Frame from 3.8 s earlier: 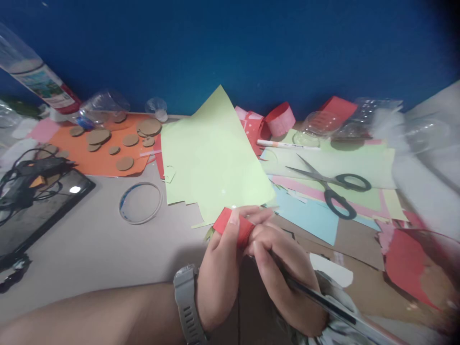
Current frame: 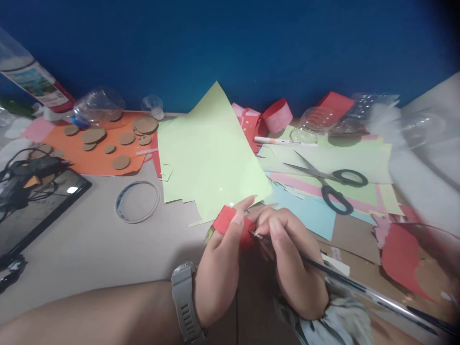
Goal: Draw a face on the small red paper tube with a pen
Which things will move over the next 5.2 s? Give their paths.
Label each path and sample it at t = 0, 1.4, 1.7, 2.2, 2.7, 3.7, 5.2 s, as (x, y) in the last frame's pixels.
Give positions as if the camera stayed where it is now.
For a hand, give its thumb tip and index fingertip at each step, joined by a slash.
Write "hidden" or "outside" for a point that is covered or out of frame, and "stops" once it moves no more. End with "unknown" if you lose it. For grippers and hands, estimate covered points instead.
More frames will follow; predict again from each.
black and clear ballpoint pen: (341, 280) (337, 281) (335, 283) (328, 293) (325, 291) (322, 295) (352, 264)
left hand: (243, 202)/(255, 196) (241, 201)/(256, 197) (242, 199)/(256, 197) (241, 198)/(258, 196) (240, 199)/(256, 196) (240, 199)/(255, 196) (238, 200)/(242, 195)
right hand: (270, 214)/(261, 242) (267, 216)/(256, 244) (267, 220)/(260, 248) (259, 225)/(255, 258) (255, 226)/(254, 257) (244, 234)/(257, 263) (273, 195)/(258, 230)

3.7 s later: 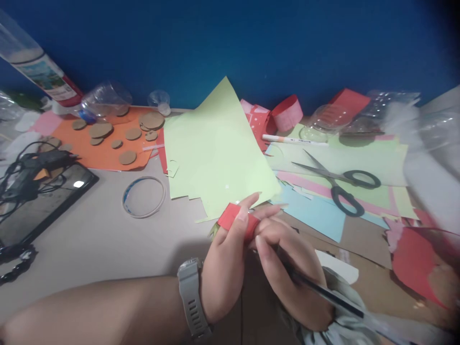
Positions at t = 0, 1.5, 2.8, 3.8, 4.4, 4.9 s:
black and clear ballpoint pen: (333, 297) (366, 267) (358, 270) (357, 268) (354, 270) (353, 269)
left hand: (247, 198)/(262, 194) (245, 198)/(248, 194) (245, 202)/(253, 200) (245, 200)/(255, 197) (245, 202)/(254, 199) (248, 202)/(259, 198)
right hand: (251, 232)/(265, 262) (283, 194)/(265, 229) (272, 200)/(267, 236) (273, 202)/(255, 233) (262, 210)/(260, 241) (269, 207)/(266, 241)

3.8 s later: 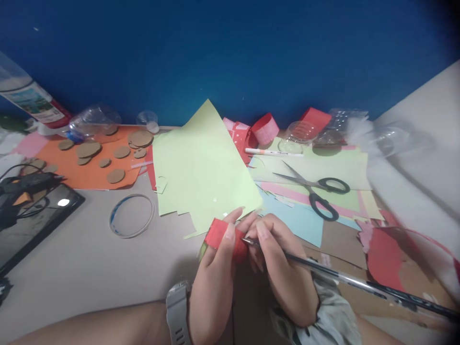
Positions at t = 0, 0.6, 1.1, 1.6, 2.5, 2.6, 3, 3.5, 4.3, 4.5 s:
black and clear ballpoint pen: (329, 273) (327, 275) (325, 274) (328, 286) (318, 286) (317, 286) (317, 288) (316, 292) (316, 296) (314, 301)
left hand: (231, 212)/(242, 209) (231, 214)/(241, 211) (234, 215)/(246, 210) (234, 210)/(249, 209) (234, 212)/(251, 212) (234, 211)/(250, 213) (234, 211)/(251, 210) (236, 210)/(250, 211) (232, 212)/(248, 209) (231, 213)/(247, 209)
right hand: (255, 214)/(242, 245) (246, 222)/(246, 253) (251, 219)/(252, 253) (271, 229)/(259, 261) (257, 230)/(253, 261) (259, 228)/(255, 260) (255, 227)/(252, 260) (246, 231)/(250, 264) (244, 239)/(253, 270) (241, 247)/(252, 277)

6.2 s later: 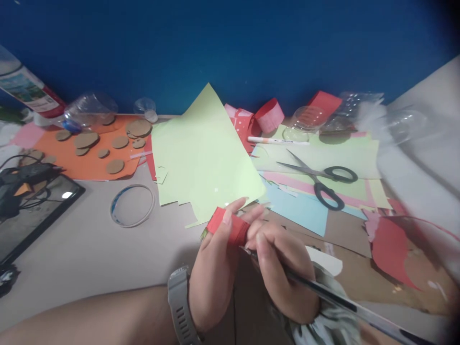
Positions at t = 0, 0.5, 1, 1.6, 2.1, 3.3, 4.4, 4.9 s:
black and clear ballpoint pen: (328, 297) (324, 294) (324, 288) (321, 297) (336, 272) (332, 258) (327, 262) (325, 268)
right hand: (247, 231)/(254, 259) (248, 226)/(256, 256) (252, 223)/(253, 252) (238, 239)/(250, 265) (270, 214)/(262, 245) (263, 201)/(252, 229) (267, 208)/(251, 234) (262, 218)/(256, 245)

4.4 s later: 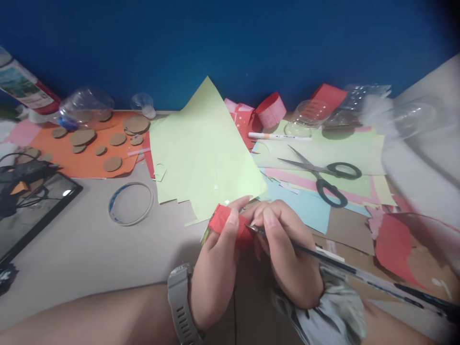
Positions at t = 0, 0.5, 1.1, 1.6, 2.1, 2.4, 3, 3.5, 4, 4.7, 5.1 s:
black and clear ballpoint pen: (331, 262) (329, 268) (328, 269) (326, 270) (326, 270) (333, 291) (333, 284) (330, 282) (325, 289) (323, 289) (328, 273)
right hand: (268, 206)/(252, 233) (263, 216)/(257, 244) (261, 215)/(256, 244) (254, 218)/(252, 250) (260, 214)/(256, 247) (263, 229)/(259, 259) (263, 221)/(252, 249) (257, 220)/(255, 248) (249, 226)/(252, 259) (245, 228)/(253, 262) (259, 220)/(258, 253)

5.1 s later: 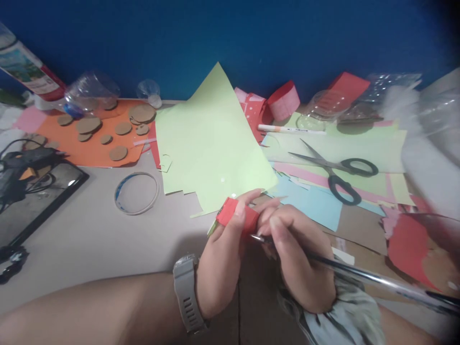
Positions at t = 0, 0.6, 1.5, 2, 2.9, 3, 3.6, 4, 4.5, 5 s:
black and clear ballpoint pen: (345, 269) (364, 259) (356, 257) (354, 259) (353, 258) (354, 264) (353, 261) (350, 259) (350, 260) (348, 268)
left hand: (243, 191)/(264, 191) (250, 191)/(271, 210) (244, 193)/(267, 205) (246, 193)/(270, 211) (247, 193)/(273, 207) (246, 189)/(269, 204) (246, 192)/(269, 210) (249, 192)/(268, 198) (247, 193)/(268, 204) (246, 193)/(270, 202)
right hand: (269, 213)/(266, 247) (280, 193)/(270, 226) (270, 189)/(262, 222) (273, 193)/(259, 226) (267, 194)/(265, 227) (266, 198)/(265, 231) (276, 199)/(263, 230) (272, 201)/(263, 232) (272, 200)/(262, 233) (272, 210)/(264, 240)

